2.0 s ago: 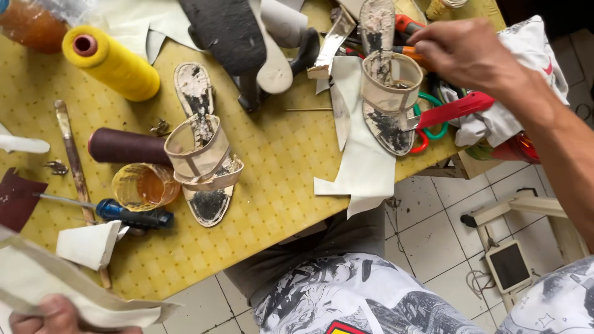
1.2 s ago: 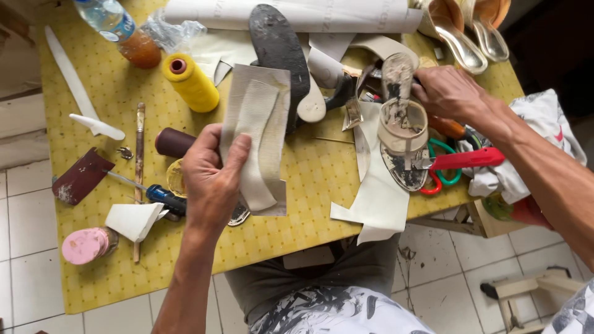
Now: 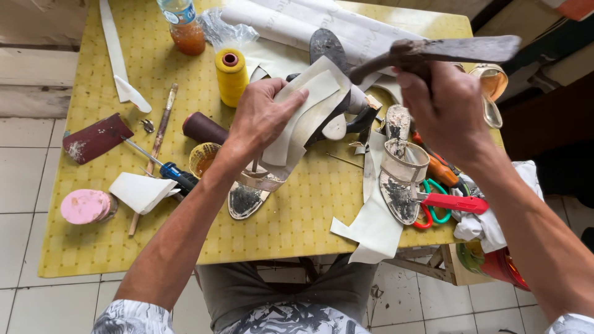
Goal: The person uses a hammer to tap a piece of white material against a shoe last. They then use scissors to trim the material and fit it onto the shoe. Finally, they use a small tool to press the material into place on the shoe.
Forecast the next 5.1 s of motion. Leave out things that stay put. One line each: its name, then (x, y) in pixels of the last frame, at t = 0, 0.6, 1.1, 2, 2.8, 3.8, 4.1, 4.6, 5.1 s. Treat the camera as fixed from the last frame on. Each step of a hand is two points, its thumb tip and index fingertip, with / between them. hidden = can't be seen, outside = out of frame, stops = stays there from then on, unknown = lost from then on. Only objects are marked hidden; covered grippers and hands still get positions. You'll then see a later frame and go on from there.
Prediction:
white leather strip on mesh backing: (304, 113) (308, 114) (314, 113) (322, 102) (323, 101) (326, 82) (325, 79) (325, 75) (318, 66)
cobbler's hammer: (418, 59) (404, 20) (380, 30) (396, 27) (379, 34) (386, 36) (372, 31) (388, 37) (390, 47)
left hand: (307, 91)/(285, 110) (307, 88)/(293, 110) (311, 88)/(299, 108) (314, 87)/(306, 106) (318, 84)/(307, 102) (316, 80)/(307, 96) (309, 81)/(305, 95) (308, 69)/(306, 80) (298, 53)/(297, 64)
right hand: (406, 74)/(402, 78) (391, 33)/(397, 38) (373, 48)/(372, 47) (398, 35)/(408, 44) (392, 49)/(380, 46) (385, 55)/(384, 44) (371, 42)/(373, 34) (384, 57)/(384, 48) (385, 66)/(385, 65)

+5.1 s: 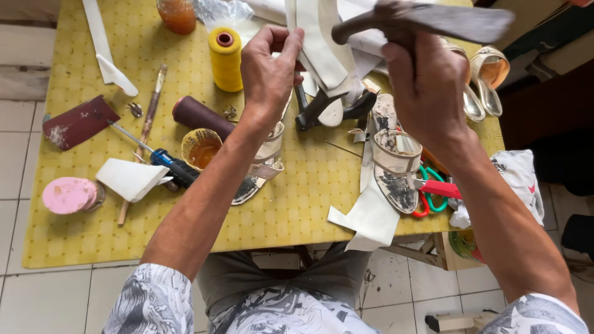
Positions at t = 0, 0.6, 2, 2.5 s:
cobbler's hammer: (401, 24) (392, 43) (391, 61) (385, 42)
left hand: (300, 29)/(298, 43) (300, 18)/(303, 36) (319, 42)/(304, 53) (309, 39)/(255, 6)
right hand: (395, 46)/(393, 45) (381, 60)/(379, 37) (383, 77)/(380, 56) (387, 53)/(380, 49)

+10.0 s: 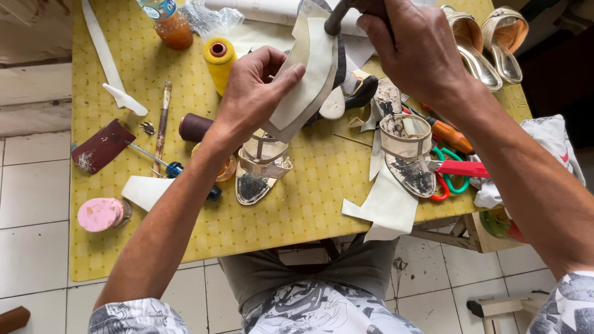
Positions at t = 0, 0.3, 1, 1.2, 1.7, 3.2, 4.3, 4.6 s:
white leather strip on mesh backing: (310, 74) (309, 63) (311, 60) (314, 56) (312, 48) (313, 51) (315, 64) (321, 70)
cobbler's hammer: (367, 6) (371, 13) (362, 24) (369, 21) (359, 31) (345, 12) outside outside
left hand: (304, 67)/(297, 72) (303, 50)/(293, 59) (305, 34)/(298, 50) (311, 53)/(306, 57) (306, 31)/(293, 52) (309, 43)/(294, 42) (313, 84)/(307, 64) (316, 92)/(313, 72)
right hand: (367, 19)/(382, 14) (367, 34)/(364, 20) (364, 38)/(373, 24) (370, 34)/(382, 35) (355, 52)/(370, 49) (402, 8)/(421, 28) outside outside

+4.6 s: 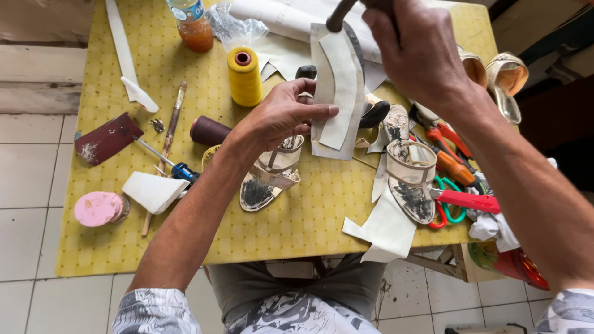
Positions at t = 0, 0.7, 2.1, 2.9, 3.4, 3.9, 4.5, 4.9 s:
white leather strip on mesh backing: (341, 91) (325, 69) (333, 61) (292, 156) (300, 255) (310, 288) (309, 300) (320, 301)
cobbler's hammer: (362, 5) (380, 9) (387, 55) (343, 153) (356, 188) stops
left hand: (335, 111)/(330, 91) (323, 82)/(314, 67) (322, 40)/(307, 52) (302, 180)/(292, 158) (317, 275)/(306, 255) (284, 284)/(284, 270) (313, 297)/(307, 292) (328, 310)/(319, 298)
right hand: (374, 11)/(378, 14) (394, 20)/(409, 35) (382, 66)/(386, 67) (340, 190)/(352, 184) (333, 275)/(333, 271) (359, 292)/(348, 292) (327, 298)/(331, 280) (331, 291)/(329, 285)

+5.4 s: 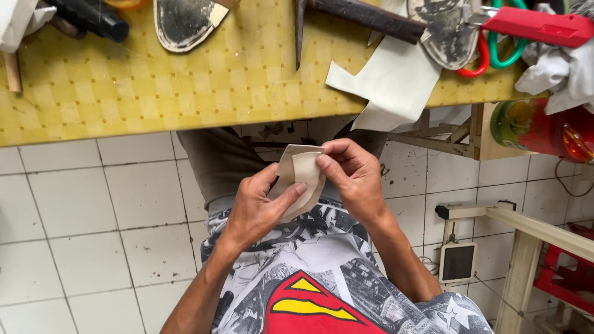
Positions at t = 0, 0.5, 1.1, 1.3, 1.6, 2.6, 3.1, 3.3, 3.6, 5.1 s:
white leather strip on mesh backing: (302, 178) (240, 170) (226, 177) (245, 203) (236, 208) (192, 154) (205, 136) (207, 131) (225, 116) (256, 137)
red utility knife: (536, 26) (536, 26) (536, 26) (536, 26) (520, 24) (415, 31) (415, 31) (415, 31) (415, 31) hidden
scissors with red and green handles: (492, 51) (492, 51) (492, 51) (492, 51) (492, 51) (498, 9) hidden hidden hidden (308, 197)
left hand: (301, 186)/(301, 178) (248, 181)/(240, 160) (219, 178)/(212, 155) (251, 206)/(248, 188) (244, 209)/(243, 192) (201, 157)/(192, 140) (226, 144)/(207, 127) (225, 142)/(211, 128) (266, 132)/(236, 112) (284, 139)/(260, 128)
right hand: (319, 157)/(319, 150) (341, 126)/(338, 115) (473, 71)/(483, 64) (475, 60)/(508, 51) (517, 50)/outside (491, 40)/(507, 9) unknown

